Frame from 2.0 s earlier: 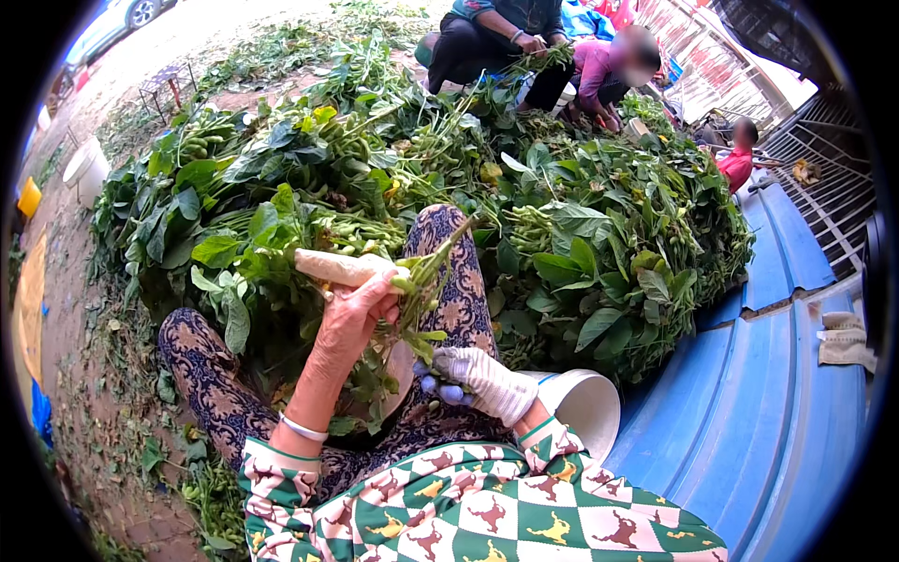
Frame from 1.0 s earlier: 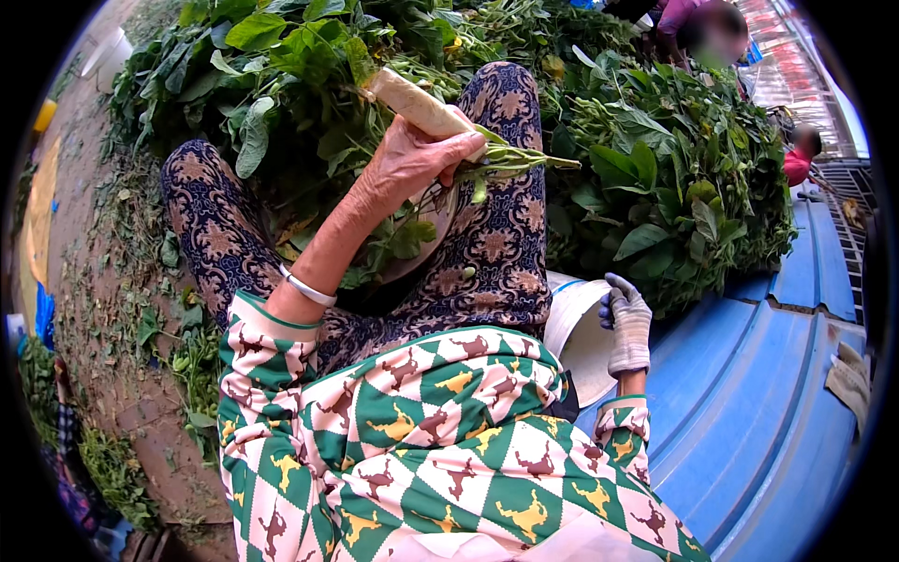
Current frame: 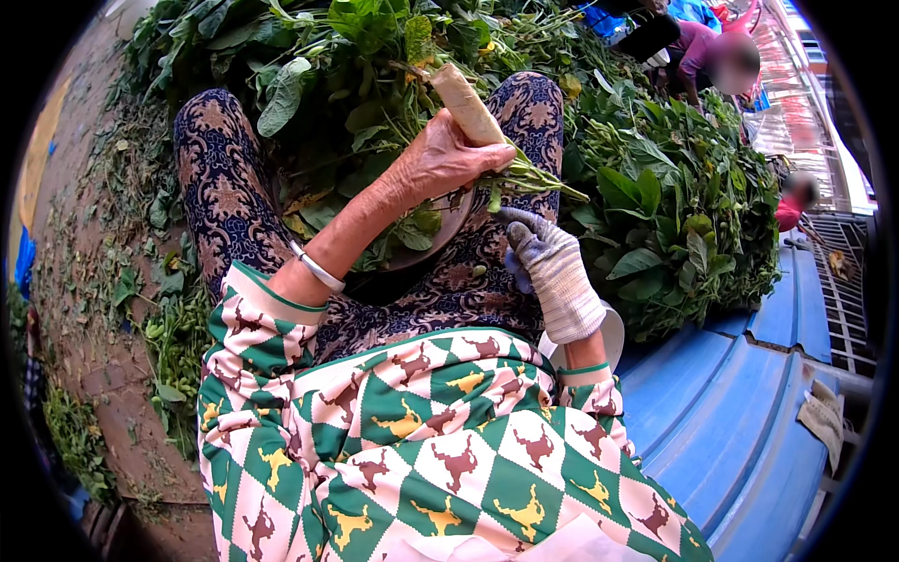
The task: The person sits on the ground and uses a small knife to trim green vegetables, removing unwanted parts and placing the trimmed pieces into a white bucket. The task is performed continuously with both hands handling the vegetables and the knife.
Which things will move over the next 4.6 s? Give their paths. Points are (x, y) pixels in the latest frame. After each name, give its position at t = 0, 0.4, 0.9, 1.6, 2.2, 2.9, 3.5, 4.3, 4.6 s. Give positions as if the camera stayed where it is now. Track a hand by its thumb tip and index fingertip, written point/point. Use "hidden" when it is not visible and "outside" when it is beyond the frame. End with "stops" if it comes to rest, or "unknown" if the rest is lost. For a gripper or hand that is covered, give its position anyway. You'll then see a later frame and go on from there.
small knife with thick pale handle: (469, 108) (472, 109) (464, 117) (438, 164) (452, 173) (453, 171) (445, 183) (445, 252) (435, 212)
leafy soybean stalk with few pods: (475, 169) (479, 170) (474, 168) (462, 150) (459, 159) (460, 157) (474, 158) (456, 156) (459, 148)
left hand: (513, 153)/(500, 149) (516, 158)/(501, 153) (515, 157)/(508, 158) (495, 172)/(495, 164) (506, 196)/(500, 190) (502, 196)/(498, 193) (506, 209)/(497, 208) (482, 242)/(488, 225) (481, 194)/(492, 171)
right hand: (501, 235)/(497, 220) (486, 280)/(490, 270) (524, 210)/(501, 219) (516, 208)/(501, 210) (479, 218)/(494, 213) (498, 214)/(489, 211) (507, 214)/(502, 206) (512, 213)/(504, 211) (542, 204)/(524, 202)

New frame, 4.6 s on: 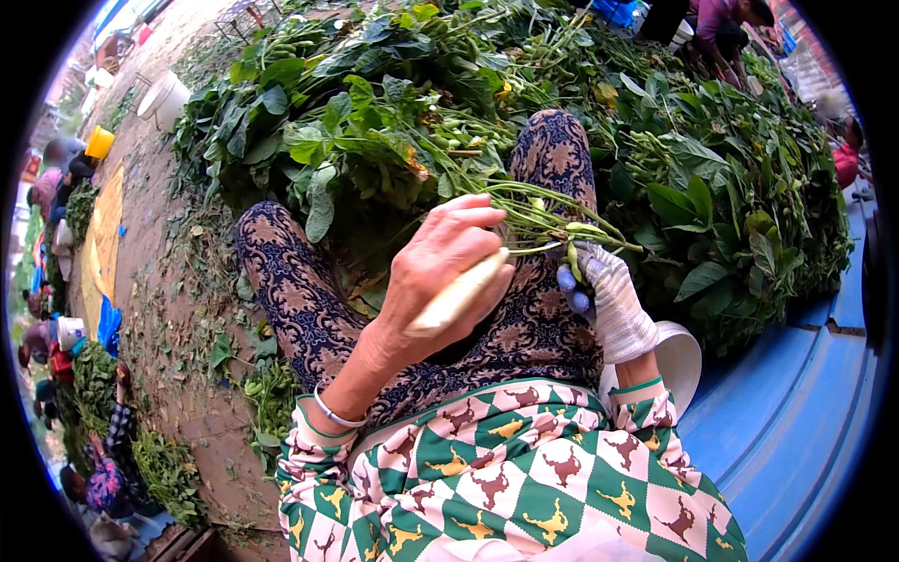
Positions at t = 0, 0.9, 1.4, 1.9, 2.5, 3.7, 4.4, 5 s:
small knife with thick pale handle: (458, 295) (160, 359) (154, 263) (427, 105) (380, 53) (97, 292) (234, 303) (434, 257)
leafy soybean stalk with few pods: (494, 208) (281, 240) (236, 387) hidden hidden hidden hidden hidden
leafy soybean stalk with many pods: hidden (396, 144) (396, 144) (439, 142) (445, 77) (365, 74) outside (456, 199)
left hand: (500, 268)/(502, 248) (195, 297)/(182, 289) (187, 261)/(182, 250) (426, 134)/(413, 116) (389, 66)/(383, 52) (114, 271)/(125, 260) (285, 293)/(277, 288) (502, 254)/(505, 245)
right hand: (578, 252)/(561, 253) (514, 236)/(502, 254) (558, 206)/(546, 218) (571, 200)/(558, 217) (564, 211)/(550, 218) outside outside (595, 201)/(571, 174)

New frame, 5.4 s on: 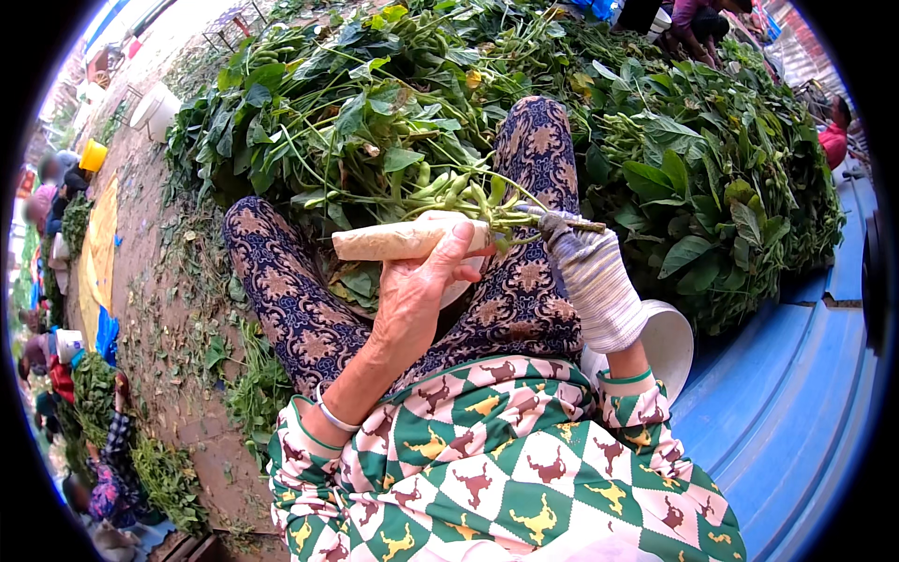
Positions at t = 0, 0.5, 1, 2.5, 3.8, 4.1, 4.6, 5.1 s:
small knife with thick pale handle: (409, 240) (419, 189) (449, 193) (445, 216) (441, 224) (446, 228) (443, 238) (446, 239)
leafy soybean stalk with many pods: (428, 194) (428, 168) (433, 171) (434, 197) (436, 199) (440, 201) stops
left hand: (463, 229)/(468, 219) (465, 181)/(474, 182) (501, 193)/(500, 196) (498, 225)/(492, 225) (490, 237)/(488, 237) (496, 239)/(494, 239) (501, 248)/(497, 245) (505, 248)/(503, 243)
right hand: (540, 228)/(532, 226) (533, 213)/(534, 206) (551, 234)/(555, 243) (504, 259)/(522, 254) (506, 246)/(503, 269) (514, 261)/(506, 271) (511, 277)/(518, 273) (510, 274)/(523, 267)

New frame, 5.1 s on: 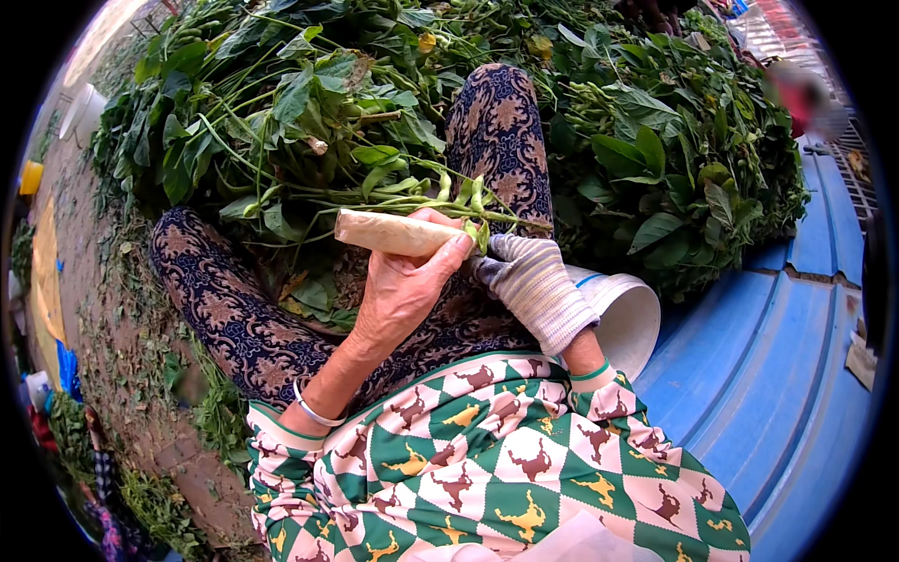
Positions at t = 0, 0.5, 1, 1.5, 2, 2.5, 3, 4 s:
small knife with thick pale handle: (400, 235) (401, 233) (406, 236) (420, 247) (416, 240) (398, 226) (391, 225) (420, 243)
right hand: (470, 262)/(483, 252) (477, 258)/(475, 272) (470, 262)/(472, 264) (471, 262)/(478, 269) (496, 242)/(474, 256) (486, 268)/(470, 289) (478, 252)/(474, 263) (457, 245)/(474, 245)

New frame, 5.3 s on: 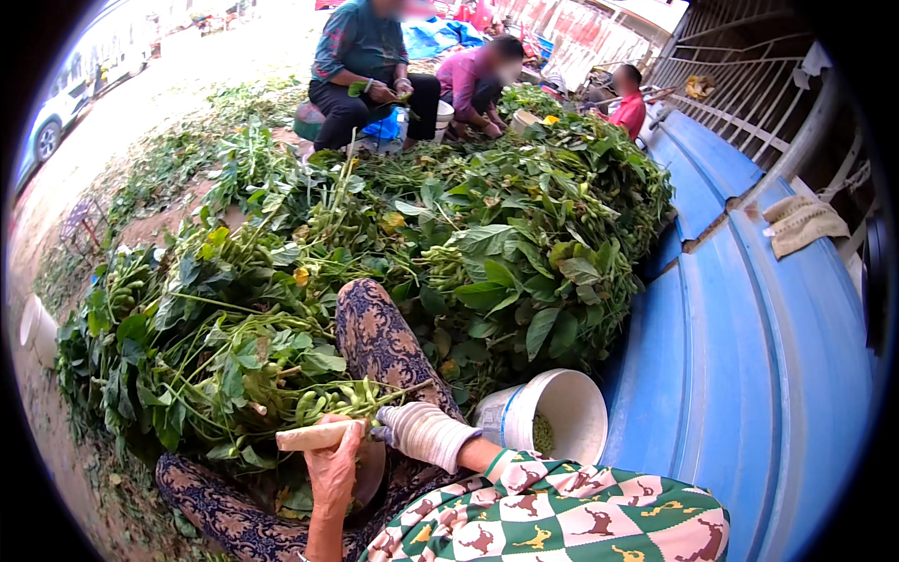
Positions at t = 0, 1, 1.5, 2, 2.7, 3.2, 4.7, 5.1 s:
right hand: (379, 430)/(388, 425) (383, 428)/(375, 433) (387, 436)/(387, 447) (374, 436)/(374, 430) (377, 435)/(389, 423) (373, 433)/(390, 424) (384, 431)/(395, 424) (383, 417)/(386, 436)

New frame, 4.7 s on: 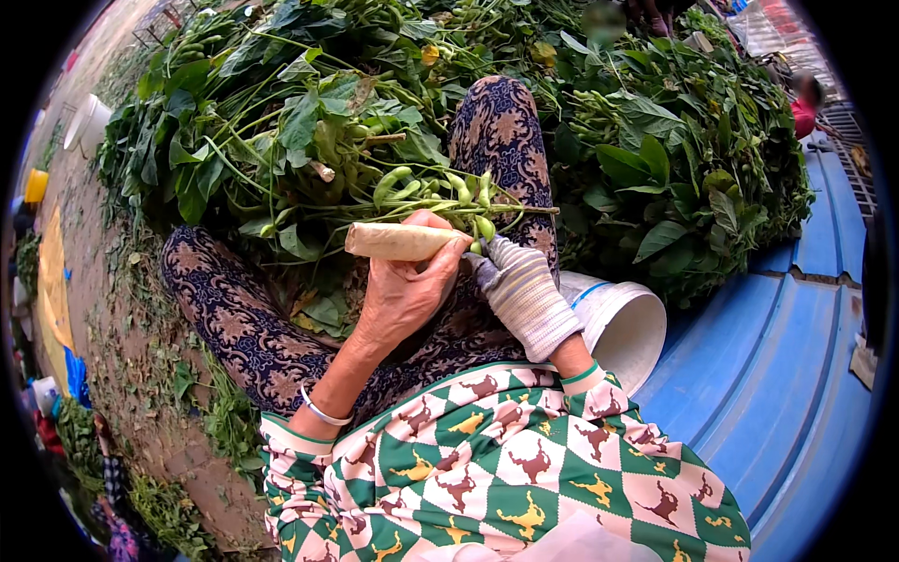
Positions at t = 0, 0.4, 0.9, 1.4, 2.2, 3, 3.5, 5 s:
small knife with thick pale handle: (406, 242) (404, 241) (454, 204) (453, 235) (410, 229) (404, 222) (407, 240) (412, 246)
left hand: (460, 243)/(459, 241) (461, 241)/(458, 240) (493, 212)/(487, 206) (492, 234)/(495, 225) (468, 234)/(464, 236) (458, 223)/(454, 223) (470, 239)/(467, 237) (469, 251)/(466, 247)
right hand: (464, 259)/(480, 256) (475, 242)/(465, 266) (472, 257)/(468, 274) (519, 211)/(492, 246) (474, 261)/(487, 254) (469, 245)/(473, 257) (469, 256)/(478, 252) (467, 256)/(482, 238)

